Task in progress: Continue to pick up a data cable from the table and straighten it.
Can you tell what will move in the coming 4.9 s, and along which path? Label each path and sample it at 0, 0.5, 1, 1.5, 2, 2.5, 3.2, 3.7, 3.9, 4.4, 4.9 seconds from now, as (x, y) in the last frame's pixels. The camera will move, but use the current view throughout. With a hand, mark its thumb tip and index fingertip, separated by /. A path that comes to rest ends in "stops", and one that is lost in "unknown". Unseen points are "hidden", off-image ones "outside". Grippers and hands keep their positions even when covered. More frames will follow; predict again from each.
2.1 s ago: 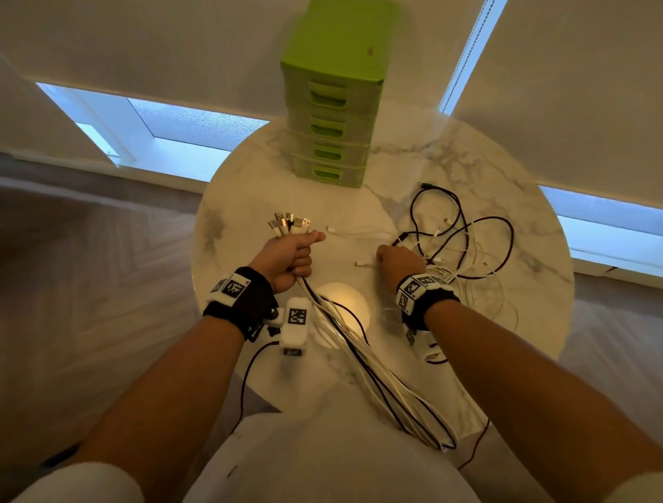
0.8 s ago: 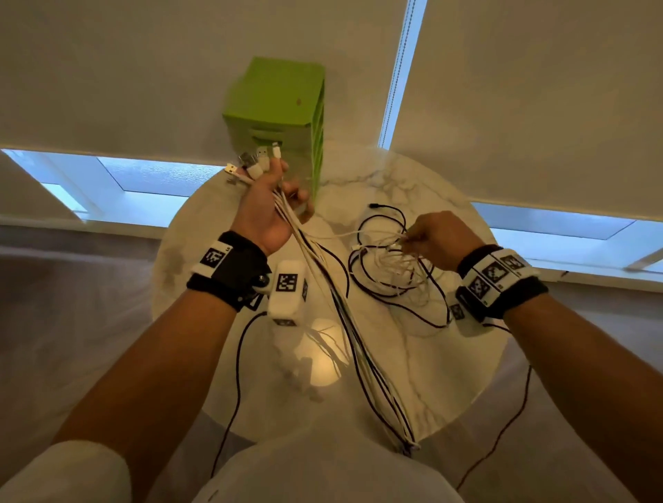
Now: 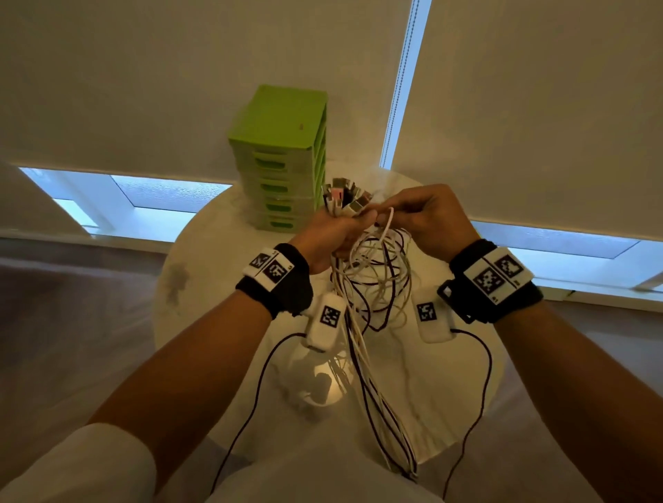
bundle of white and black data cables: (352, 332) (360, 331) (351, 313) (365, 306) (353, 342) (345, 311) (347, 307) (340, 307) (329, 311) (335, 298) (341, 298)
white data cable: (390, 216) (370, 207) (369, 216) (377, 195) (415, 153) (346, 191) (346, 179) (364, 212) (361, 219) (351, 187) (352, 188)
black data cable: (375, 282) (384, 279) (391, 277) (390, 292) (388, 280) (379, 281) (371, 285) (389, 278) stops
left hand: (371, 216)/(378, 216) (382, 223)/(381, 219) (306, 169)/(308, 178) (367, 158)/(369, 161) (384, 227)/(381, 231) (327, 193)/(337, 202) (339, 179)/(347, 188) (302, 178)/(312, 186) (268, 177)/(278, 183) (289, 152)/(302, 159) (294, 152)/(308, 155)
right hand: (378, 217)/(373, 205) (375, 209)/(374, 186) (433, 252)/(435, 252) (354, 233)/(351, 232) (389, 150)/(375, 168) (400, 235)/(399, 240) (350, 200)/(345, 185) (428, 217)/(424, 211) (461, 238)/(460, 233) (459, 254)/(458, 223) (365, 254)/(362, 263)

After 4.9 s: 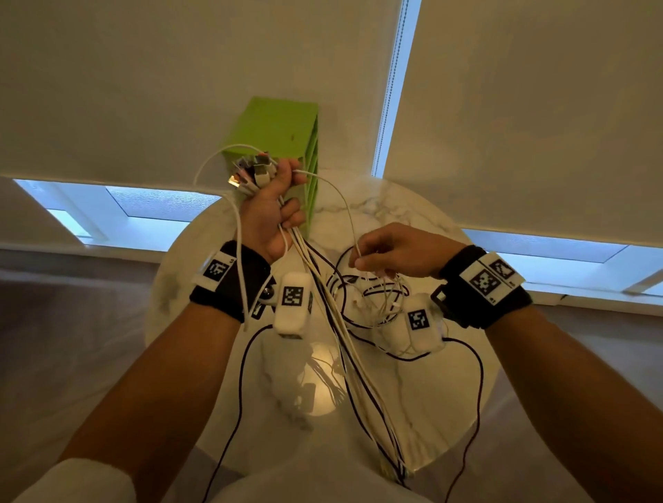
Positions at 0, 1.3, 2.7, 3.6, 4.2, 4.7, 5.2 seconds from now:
bundle of white and black data cables: (331, 306) (360, 334) (508, 339) (522, 328) (546, 293) (565, 288) (554, 350)
white data cable: (342, 197) (416, 219) (562, 365) (537, 308) hidden hidden hidden
left hand: (284, 163)/(298, 167) (396, 210)/(390, 229) (530, 210)/(537, 237) (520, 203)/(525, 232) (591, 173)/(586, 227) (619, 208)/(642, 246) (571, 280)/(602, 298)
right hand: (355, 262)/(351, 271) (405, 229)/(402, 198) (552, 296)/(534, 311) (519, 336)/(521, 306) (516, 338)/(530, 362) (613, 339)/(606, 331) (597, 234)/(584, 219)

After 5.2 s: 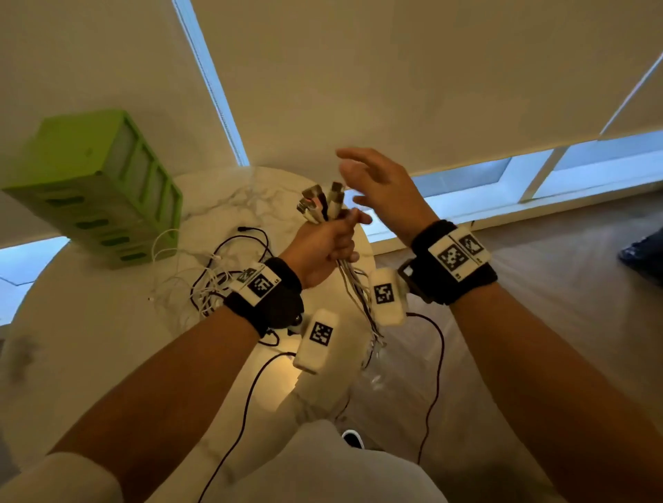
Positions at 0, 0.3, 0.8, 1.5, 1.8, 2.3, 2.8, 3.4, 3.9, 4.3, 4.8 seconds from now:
bundle of white and black data cables: (354, 285) (315, 310) (221, 354) (162, 376) (163, 374) (170, 349) (176, 318) (151, 310) (136, 313) (132, 325) (134, 321)
white data cable: hidden hidden hidden (127, 310) (127, 310) (168, 291) (50, 240) (30, 242) outside outside outside
left hand: (357, 215)/(373, 224) (305, 249)/(309, 239) (191, 275)/(189, 273) (84, 297)/(85, 299) (91, 299)/(92, 301) (93, 269)/(98, 269) (108, 206)/(125, 210) (89, 169)/(88, 177) (97, 191)/(77, 188) (92, 205)/(70, 212) (47, 180)/(60, 194)
right hand: (340, 167)/(334, 156) (238, 233)/(243, 240) (116, 273)/(146, 284) (241, 266)/(242, 253) (179, 307)/(177, 302) (214, 310)/(222, 307) (127, 225)/(120, 233) (63, 144)/(64, 139) (44, 165)/(17, 159) (29, 182)/(19, 174) (55, 190)/(70, 199)

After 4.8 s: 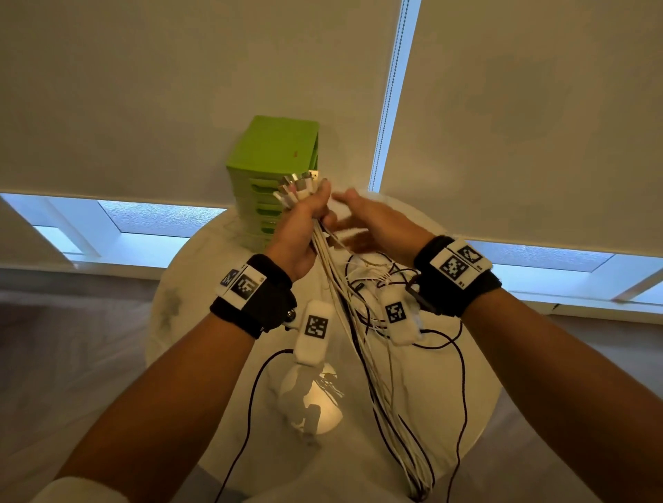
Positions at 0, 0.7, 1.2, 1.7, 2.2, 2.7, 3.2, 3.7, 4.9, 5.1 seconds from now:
bundle of white and black data cables: (352, 322) (348, 342) (361, 351) (357, 347) (352, 364) (352, 340) (330, 325) (337, 319) (565, 306) (574, 305)
white data cable: (350, 251) (413, 213) (430, 176) (414, 223) (387, 188) (367, 272) (358, 211) (368, 217) outside outside
black data cable: (383, 285) (386, 295) (385, 305) (384, 299) (382, 313) (372, 311) (387, 336) stops
left hand: (329, 182)/(334, 196) (345, 231)/(360, 226) (368, 248)/(375, 252) (347, 242)/(353, 223) (368, 259)/(368, 258) (346, 228)/(354, 237) (290, 197)/(303, 203) (330, 192)/(340, 204) (616, 169)/(633, 195) (636, 172)/(644, 200)
right hand: (342, 193)/(326, 199) (415, 183)/(400, 233) (405, 173)/(401, 178) (380, 228)/(378, 246) (395, 165)/(389, 184) (357, 269)/(346, 258) (428, 280)/(436, 290) (379, 223)/(365, 193) (549, 312)/(534, 319) (580, 325)/(575, 327)

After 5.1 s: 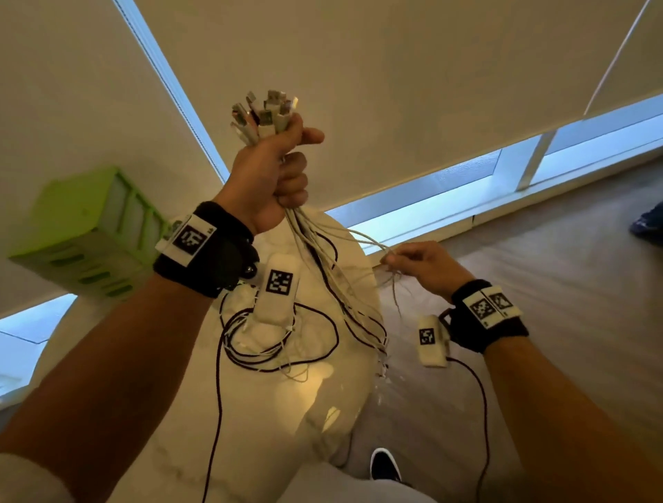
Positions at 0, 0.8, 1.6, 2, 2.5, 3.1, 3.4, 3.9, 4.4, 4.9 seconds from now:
bundle of white and black data cables: (321, 259) (360, 303) (338, 291) (339, 295) (365, 287) (362, 253) (355, 246) (332, 287) (255, 353) (209, 408)
white data cable: (383, 247) (392, 219) (421, 196) (409, 221) hidden hidden hidden hidden hidden hidden
left hand: (300, 116)/(320, 140) (390, 233)/(381, 231) (343, 195)/(344, 208) (352, 206)/(352, 220) (342, 175)/(343, 205) (351, 166)/(335, 199) (341, 166)/(335, 191) (321, 214)/(305, 223) (205, 286)/(203, 294) (176, 335)/(155, 349)
right hand: (386, 259)/(381, 264) (393, 212)/(389, 210) (447, 211)/(445, 213) (428, 231)/(423, 227) (402, 259)/(404, 237) (378, 273)/(392, 287) (387, 277)/(394, 274) (249, 162)/(257, 182) (150, 268)/(170, 278) (123, 300)/(135, 313)

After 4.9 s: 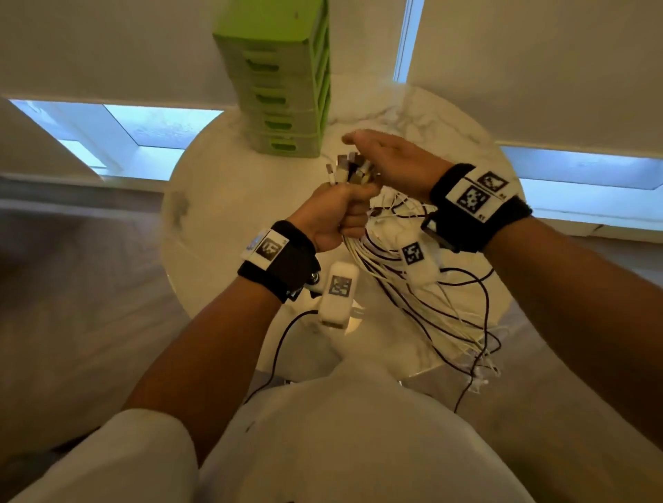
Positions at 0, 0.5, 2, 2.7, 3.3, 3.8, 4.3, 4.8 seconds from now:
bundle of white and black data cables: (383, 275) (339, 287) (337, 263) (339, 243) (368, 235) (372, 236) (336, 244) (329, 243)
white data cable: (392, 213) (387, 213) (307, 165) (357, 187) (439, 98) (417, 97) (383, 126) (331, 132)
black data cable: (404, 213) (404, 213) (404, 213) (404, 213) (400, 177) (402, 182) (368, 181) (360, 188)
left hand: (373, 192)/(361, 196) (298, 177)/(288, 202) (312, 174)/(315, 170) (275, 126)/(291, 149) (373, 94)/(384, 75) (400, 92)/(398, 84) (290, 110)/(295, 114) (305, 113)/(313, 116)
right hand: (355, 129)/(342, 151) (390, 242)/(393, 238) (324, 181)/(313, 181) (394, 201)/(398, 209) (410, 99)/(408, 87) (391, 103)/(399, 72) (422, 142)/(420, 168) (363, 117)/(345, 99)

